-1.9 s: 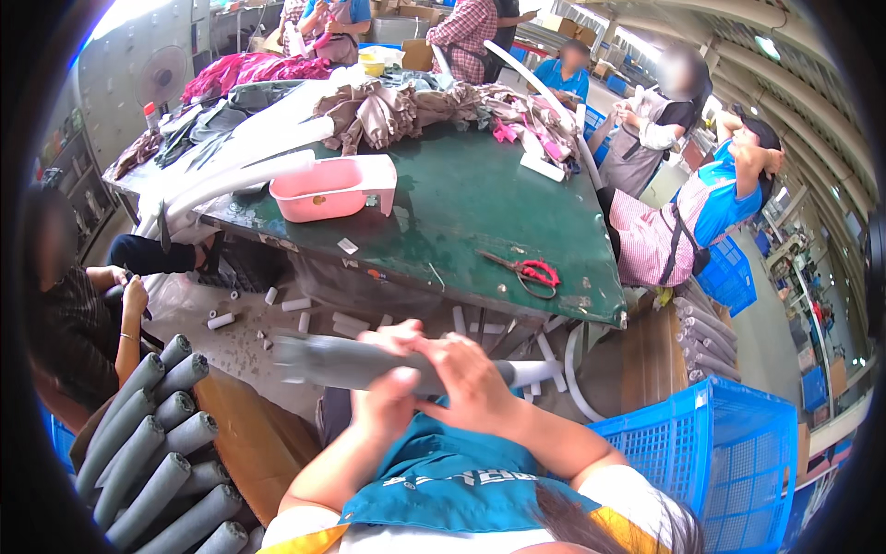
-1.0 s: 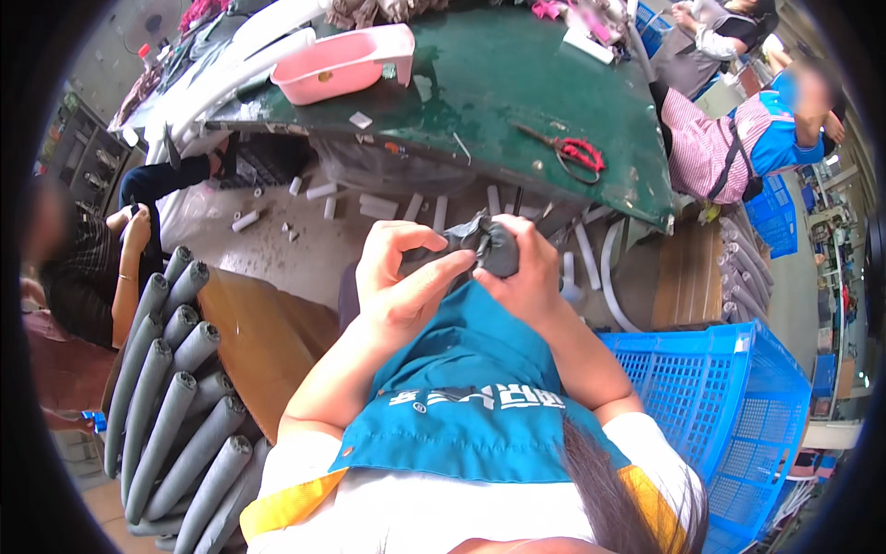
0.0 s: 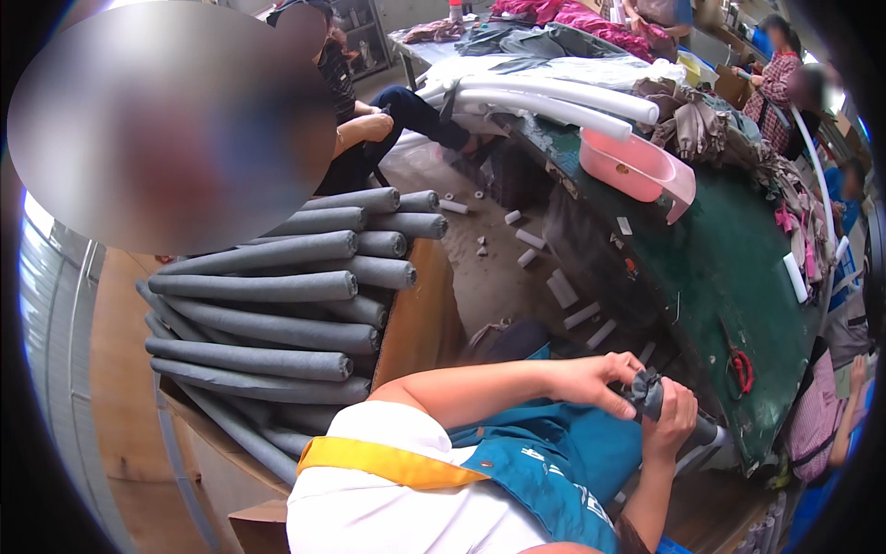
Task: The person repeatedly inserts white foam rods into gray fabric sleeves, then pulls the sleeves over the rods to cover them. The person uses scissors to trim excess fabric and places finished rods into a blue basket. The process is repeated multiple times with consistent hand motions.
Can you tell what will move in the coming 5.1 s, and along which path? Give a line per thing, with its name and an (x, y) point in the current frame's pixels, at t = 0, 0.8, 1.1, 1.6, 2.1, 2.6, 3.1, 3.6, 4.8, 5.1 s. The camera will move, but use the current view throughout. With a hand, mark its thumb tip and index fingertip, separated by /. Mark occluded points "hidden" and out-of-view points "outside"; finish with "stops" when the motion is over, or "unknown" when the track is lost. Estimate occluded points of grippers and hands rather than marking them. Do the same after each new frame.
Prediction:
gray fabric sleeve: (653, 397) (654, 404) (655, 397) (643, 400) (638, 412) (667, 443) (633, 432) (649, 444) (645, 456) (629, 457)
white foam rod: (718, 435) (727, 459) (726, 450) (719, 456) (688, 498) (729, 475) (714, 462) (721, 480) (687, 481) (672, 475)
left hand: (625, 423)/(638, 407) (628, 410)/(645, 405) (624, 392)/(625, 392) (623, 392)/(619, 393) (603, 384)/(606, 378) (592, 399)/(585, 404) (601, 410)/(587, 416) (604, 421)/(585, 427) (599, 429)/(573, 432) (581, 439)/(559, 446)
right hand: (655, 393)/(666, 379) (656, 400)/(666, 384) (668, 395)/(670, 380) (650, 394)/(651, 383) (635, 407)/(640, 388) (627, 410)/(629, 397) (639, 423)/(641, 421) (639, 427)/(638, 430) (609, 429)/(615, 415) (578, 432)/(596, 420)

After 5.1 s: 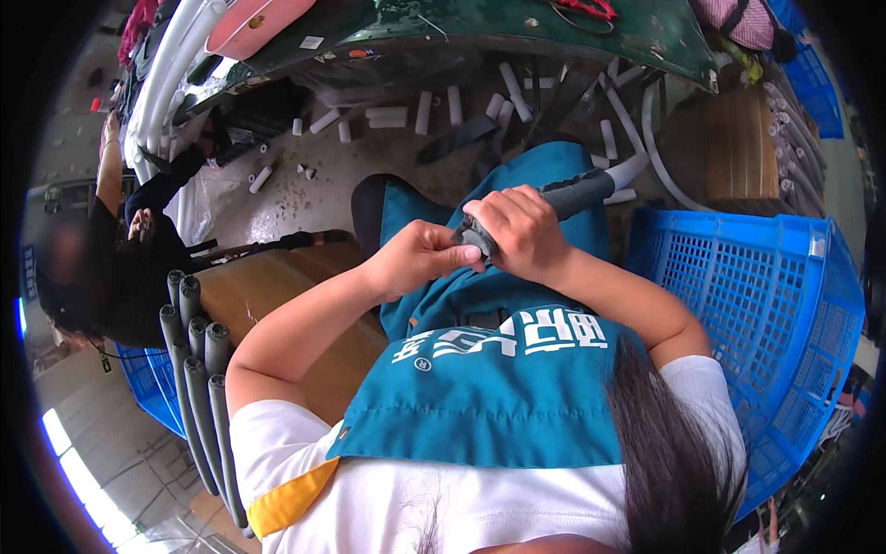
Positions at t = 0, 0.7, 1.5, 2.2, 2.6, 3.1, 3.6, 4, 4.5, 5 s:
gray fabric sleeve: (556, 201) (554, 198) (539, 196) (567, 175) (587, 177) (513, 180) (483, 192) (500, 195) (484, 193) (500, 201)
white foam rod: (626, 172) (664, 151) (648, 137) (672, 111) (676, 151) (679, 106) (683, 118) (709, 101) (673, 81) (735, 93)
left hand: (477, 248)/(472, 271) (403, 249)/(405, 271) (465, 242)/(457, 264) (467, 235)/(475, 260) (465, 212)/(455, 253) (401, 236)/(381, 278) (408, 252)/(403, 228) (384, 318)/(369, 289) (420, 291)/(411, 239) (348, 348)/(364, 295)
right hand: (481, 233)/(477, 208) (545, 188)/(553, 175) (502, 195)/(508, 193) (500, 206)/(502, 202) (504, 194)/(497, 178) (523, 158)/(523, 154) (509, 169)/(496, 149) (616, 107)/(620, 101) (502, 162)/(502, 152) (647, 97)/(648, 89)

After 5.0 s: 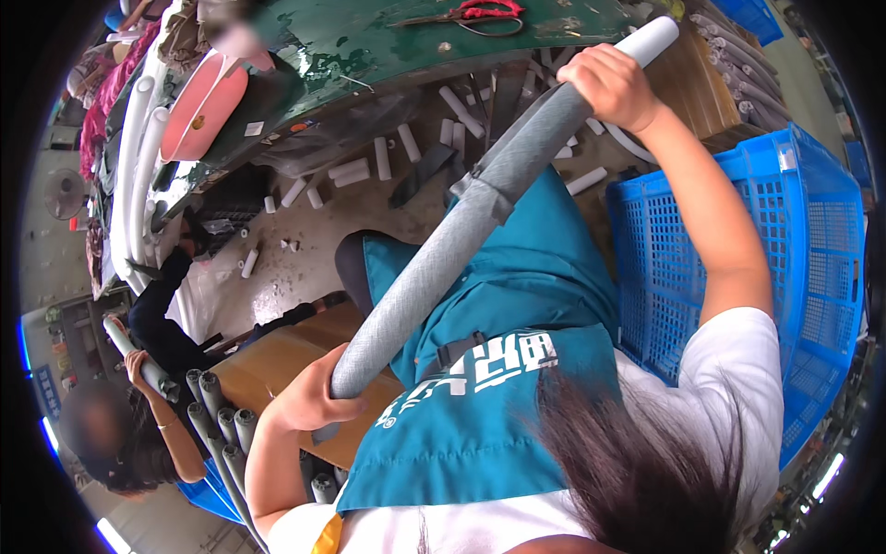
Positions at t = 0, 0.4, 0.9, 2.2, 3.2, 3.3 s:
gray fabric sleeve: (457, 233) (446, 223) (397, 189) (345, 341) (369, 350) (368, 350)
white foam rod: (645, 42) (617, 48) (631, 66) (350, 173) (390, 148) (392, 151)
red-handled scissors: (468, 15) (468, 15) (468, 15) (457, 15) (444, 221) (444, 222)
left hand: (363, 404)/(365, 352) (365, 386)/(367, 326) (297, 353)/(273, 318) (339, 231)/(365, 240) (387, 228)/(390, 215) (389, 228)/(391, 215)
right hand: (567, 80)/(565, 73) (495, 136)/(502, 134) (533, 86)/(528, 81) (485, 24)/(478, 6) (447, 245)/(433, 225) (442, 247)/(432, 226)

